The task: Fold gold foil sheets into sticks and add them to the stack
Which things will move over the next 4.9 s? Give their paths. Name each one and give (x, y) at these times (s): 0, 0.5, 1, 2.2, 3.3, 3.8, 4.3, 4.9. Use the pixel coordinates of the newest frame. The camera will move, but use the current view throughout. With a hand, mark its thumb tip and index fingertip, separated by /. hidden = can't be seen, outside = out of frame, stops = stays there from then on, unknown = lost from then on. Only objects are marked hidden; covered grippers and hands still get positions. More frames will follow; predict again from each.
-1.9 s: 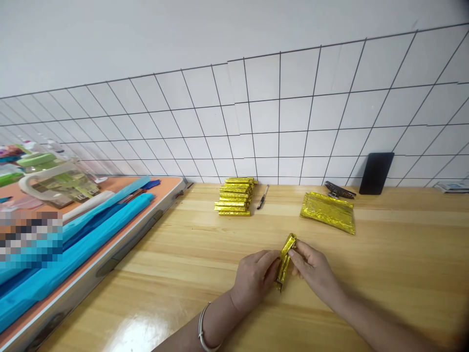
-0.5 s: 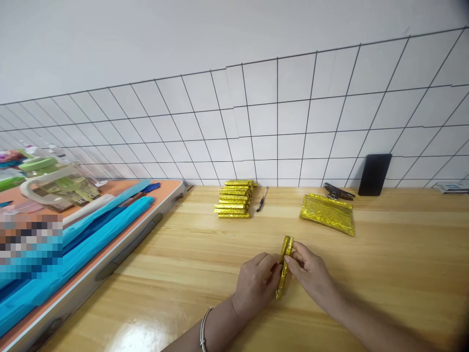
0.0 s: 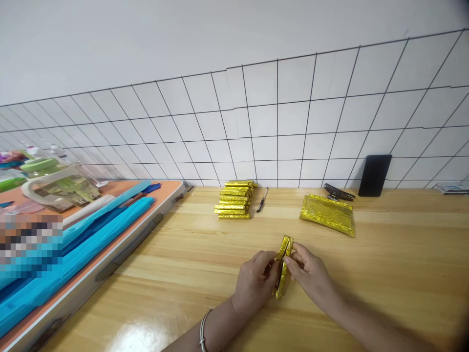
gold foil stick: (283, 266) (284, 266) (282, 267) (280, 267) (277, 273) (276, 275) (273, 276) (275, 270)
right hand: (287, 259)/(283, 250) (286, 259)/(283, 250) (286, 259)/(282, 252) (287, 260)/(288, 234) (291, 256)/(287, 245) (288, 257)/(287, 251) (286, 260)/(285, 255) (285, 261)/(285, 256)

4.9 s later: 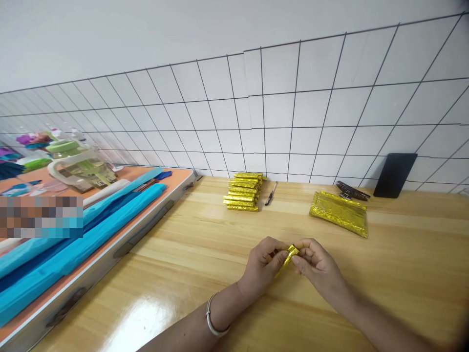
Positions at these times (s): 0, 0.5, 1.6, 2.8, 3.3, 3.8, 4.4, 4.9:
gold foil stick: (284, 264) (286, 264) (288, 257) (283, 236) (273, 238) (286, 259) (290, 261) (291, 264)
left hand: (287, 253)/(290, 252) (287, 254)/(290, 254) (284, 265)/(295, 254) (274, 241)/(266, 224) (268, 237)/(265, 222) (287, 269)/(289, 244) (286, 267)/(287, 245) (283, 263)/(293, 258)
right hand: (295, 257)/(295, 252) (296, 254)/(295, 253) (296, 254)/(296, 248) (308, 244)/(307, 237) (292, 261)/(293, 254) (302, 268)/(288, 256) (303, 261)/(291, 252) (303, 262)/(294, 256)

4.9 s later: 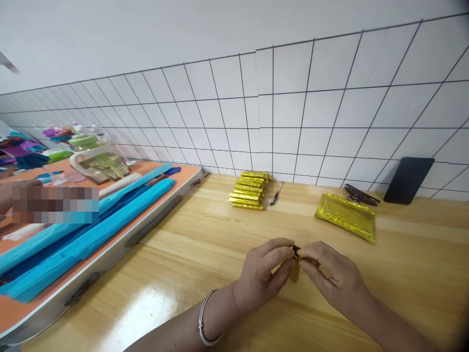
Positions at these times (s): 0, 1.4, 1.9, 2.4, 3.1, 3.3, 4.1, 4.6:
right hand: (307, 264)/(299, 257) (307, 261)/(301, 259) (307, 263)/(300, 257) (308, 263)/(301, 255) (309, 261)/(302, 258) (310, 262)/(303, 259) (311, 264)/(305, 264) (311, 264)/(307, 265)

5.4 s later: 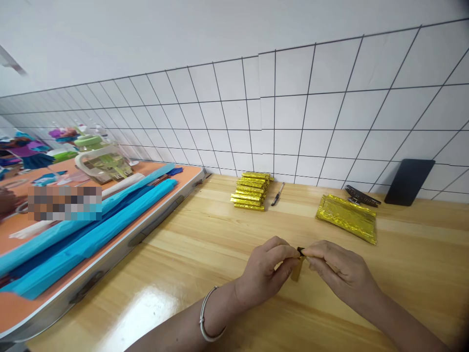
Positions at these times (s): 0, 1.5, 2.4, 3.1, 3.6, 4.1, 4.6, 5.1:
gold foil stick: (298, 265) (297, 266) (296, 264) (297, 265) (295, 255) (292, 250) (292, 249) (288, 247)
left hand: (293, 262)/(299, 258) (296, 260)/(295, 260) (302, 272)/(301, 258) (303, 272)/(296, 261) (297, 263)/(291, 254) (298, 258)/(295, 250) (297, 256)/(297, 247) (294, 251)/(291, 243)
right hand: (315, 259)/(304, 256) (313, 262)/(304, 262) (313, 262)/(305, 263) (312, 261)/(304, 263) (309, 261)/(303, 248) (303, 266)/(298, 243) (303, 265)/(296, 251) (302, 262)/(295, 239)

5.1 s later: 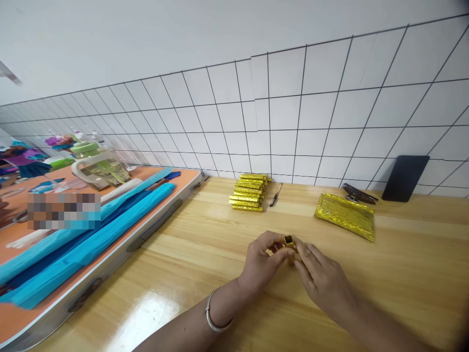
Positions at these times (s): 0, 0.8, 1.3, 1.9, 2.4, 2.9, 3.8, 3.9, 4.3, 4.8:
gold foil stick: (286, 246) (289, 244) (288, 243) (281, 248) (276, 245) (272, 241) (285, 246) (287, 251) (290, 240) (290, 245)
left hand: (291, 250)/(289, 243) (278, 243)/(277, 232) (277, 241)/(276, 237) (291, 260)/(289, 243) (286, 249)/(281, 252) (283, 244)/(278, 247) (279, 255)/(279, 254) (278, 257)/(282, 256) (280, 250)/(277, 236) (288, 254)/(285, 241)
right hand: (300, 261)/(293, 239) (303, 255)/(296, 242) (304, 253)/(296, 239) (294, 262)/(285, 253) (293, 271)/(282, 262) (293, 270)/(284, 267) (298, 259)/(302, 231) (299, 260)/(301, 233) (308, 245)/(306, 236) (305, 252)/(300, 243)

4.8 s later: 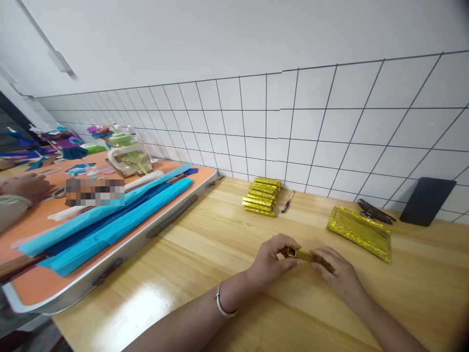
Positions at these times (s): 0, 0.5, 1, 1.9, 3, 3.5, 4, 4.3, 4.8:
gold foil stick: (302, 254) (308, 258) (270, 216) (259, 212) stops
gold foil sheet with tan paper back: (361, 232) (361, 232) (361, 232) (361, 232) (361, 232) (361, 232) (361, 228) (360, 229) (388, 221)
left hand: (302, 262)/(299, 249) (300, 257)/(301, 242) (268, 215)/(265, 208) (241, 188)/(239, 184) (247, 213)/(250, 213) (317, 280)/(318, 285) (319, 287)/(318, 292) (320, 288)/(318, 292) (316, 284)/(317, 288)
right hand: (317, 264)/(311, 254) (316, 266)/(309, 258) (315, 265)/(311, 250) (313, 266)/(307, 261) (313, 264)/(307, 260) (371, 239)/(373, 234) (368, 244)/(376, 246) (371, 243)/(377, 250) (404, 238)/(403, 241)

